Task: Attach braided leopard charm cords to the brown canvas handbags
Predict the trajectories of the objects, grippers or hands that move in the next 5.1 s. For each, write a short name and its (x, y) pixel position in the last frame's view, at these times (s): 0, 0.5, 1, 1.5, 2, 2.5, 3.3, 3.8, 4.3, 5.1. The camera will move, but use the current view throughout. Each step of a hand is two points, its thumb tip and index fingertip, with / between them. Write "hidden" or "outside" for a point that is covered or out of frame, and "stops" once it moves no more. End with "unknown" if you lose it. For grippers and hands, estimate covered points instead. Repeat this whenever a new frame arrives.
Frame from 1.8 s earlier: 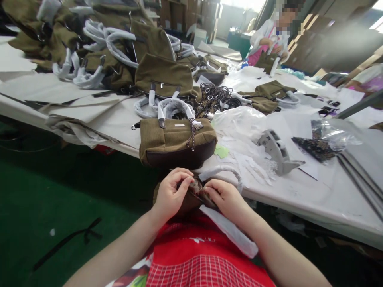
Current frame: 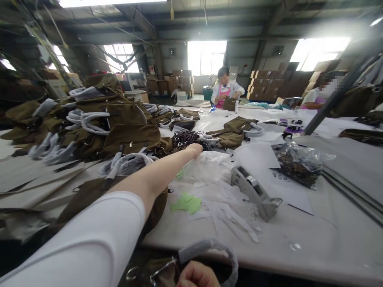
coiled dark leather strap: hidden hidden (171, 149) (186, 236) (183, 239) (186, 243) (163, 275) (149, 285) (145, 271) (133, 275)
left hand: (205, 155)/(204, 151) (202, 151)/(200, 148) (167, 143)/(168, 148) (191, 266)/(187, 253) (165, 230)/(177, 212) (178, 231)/(175, 232) outside outside/(167, 260) (142, 286)/(146, 268) (136, 278)/(142, 261)

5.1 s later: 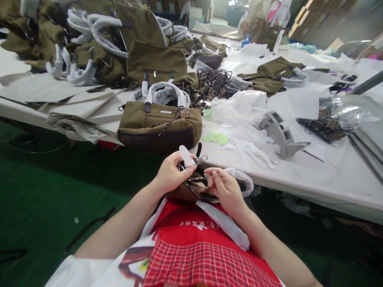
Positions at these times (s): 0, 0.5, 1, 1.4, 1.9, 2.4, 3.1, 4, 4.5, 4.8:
brown canvas handbag with wrapped handles: (190, 190) (180, 194) stops
coiled dark leather strap: (191, 165) (193, 168) (194, 171) (195, 174) (193, 171) (198, 171) (198, 172) (195, 169) (192, 166) (191, 167)
left hand: (194, 166)/(195, 159) (196, 177)/(200, 169) (188, 182)/(200, 175) (200, 179)/(193, 179) (189, 163)/(187, 170) (204, 171)/(207, 174) (209, 175)/(204, 179) (207, 176)/(206, 183) (206, 176)/(206, 185) (207, 177)/(206, 187)
right hand: (212, 171)/(204, 175) (195, 181)/(193, 197) (194, 181)/(192, 197) (191, 185)/(192, 205) (194, 191)/(192, 189) (202, 178)/(202, 185) (208, 178)/(207, 177) (214, 173)/(210, 177) stops

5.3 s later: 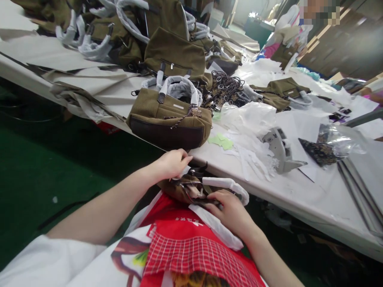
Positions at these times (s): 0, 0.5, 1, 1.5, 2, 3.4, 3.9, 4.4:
brown canvas handbag with wrapped handles: (189, 190) (193, 188) (198, 194) (199, 189) (203, 170) (197, 179) stops
coiled dark leather strap: (193, 168) (190, 172) (222, 205) hidden hidden hidden hidden hidden
braided leopard charm cord: hidden hidden hidden hidden hidden (244, 83) (219, 166) (210, 179)
left hand: (194, 162)/(188, 165) (200, 171)/(195, 172) (199, 193)/(203, 189) (188, 189)/(195, 182) (199, 162)/(197, 166) (195, 165)/(189, 163) (208, 166)/(215, 161) (210, 171)/(201, 181)
right hand: (209, 204)/(208, 203) (214, 208)/(209, 207) (214, 206)/(205, 198) (204, 207)/(204, 204) (210, 172)/(211, 173) (251, 67)/(242, 77) (237, 160)/(230, 166) (220, 191)/(218, 183)

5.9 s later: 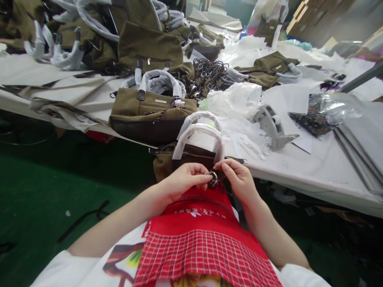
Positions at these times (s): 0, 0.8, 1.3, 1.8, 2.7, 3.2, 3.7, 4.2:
brown canvas handbag with wrapped handles: (190, 164) (190, 164) (190, 164) (190, 168) (184, 169) (181, 167) (179, 165) (159, 162)
braided leopard charm cord: (214, 181) (204, 184) (214, 196) (226, 185) (220, 177) (211, 181) (212, 174) (210, 165)
left hand: (215, 178)/(207, 181) (208, 172)/(206, 178) (213, 168)/(207, 175) (225, 168)/(216, 164) (222, 158)/(220, 162) (218, 150)/(215, 152) (212, 163)/(207, 168) (183, 198)/(201, 159)
right hand: (222, 166)/(217, 168) (210, 179)/(212, 179) (214, 173)/(214, 181) (229, 173)/(231, 183) (217, 166)/(217, 172) (210, 175)/(209, 176) (213, 176)/(216, 154) (218, 143)/(214, 143)

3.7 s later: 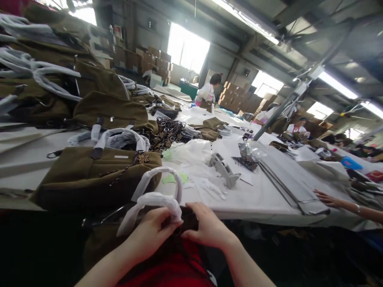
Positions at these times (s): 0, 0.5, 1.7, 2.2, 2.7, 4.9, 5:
brown canvas handbag with wrapped handles: (141, 235) (117, 245) (81, 173) (100, 174) (104, 166) stops
brown canvas handbag with wrapped handles: (111, 112) (111, 112) (111, 112) (136, 145) (181, 203) hidden (157, 234)
braided leopard charm cord: (181, 235) (179, 228) (111, 184) (133, 154) stops
left hand: (180, 220)/(175, 229) (152, 286)/(169, 229) (119, 173)/(119, 160) (119, 171)/(120, 159) (123, 150)/(136, 149) unknown
right hand: (183, 237)/(183, 207) (183, 203)/(180, 201) unknown

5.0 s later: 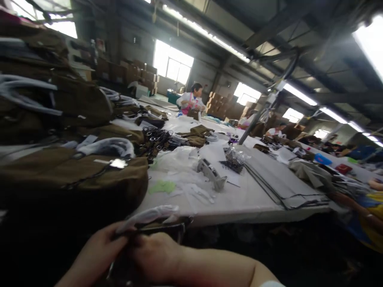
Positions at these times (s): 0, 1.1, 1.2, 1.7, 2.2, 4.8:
brown canvas handbag with wrapped handles: (144, 251) (139, 264) (139, 263) (137, 261) (132, 278) (125, 276)
small green paper tag: hidden (157, 188) (157, 189) (170, 200) hidden hidden
right hand: (130, 273)/(132, 265) (162, 183)/(164, 182) (162, 186)/(163, 186) (161, 204)/(157, 206) (129, 269)/(117, 279) (147, 238)/(140, 242)

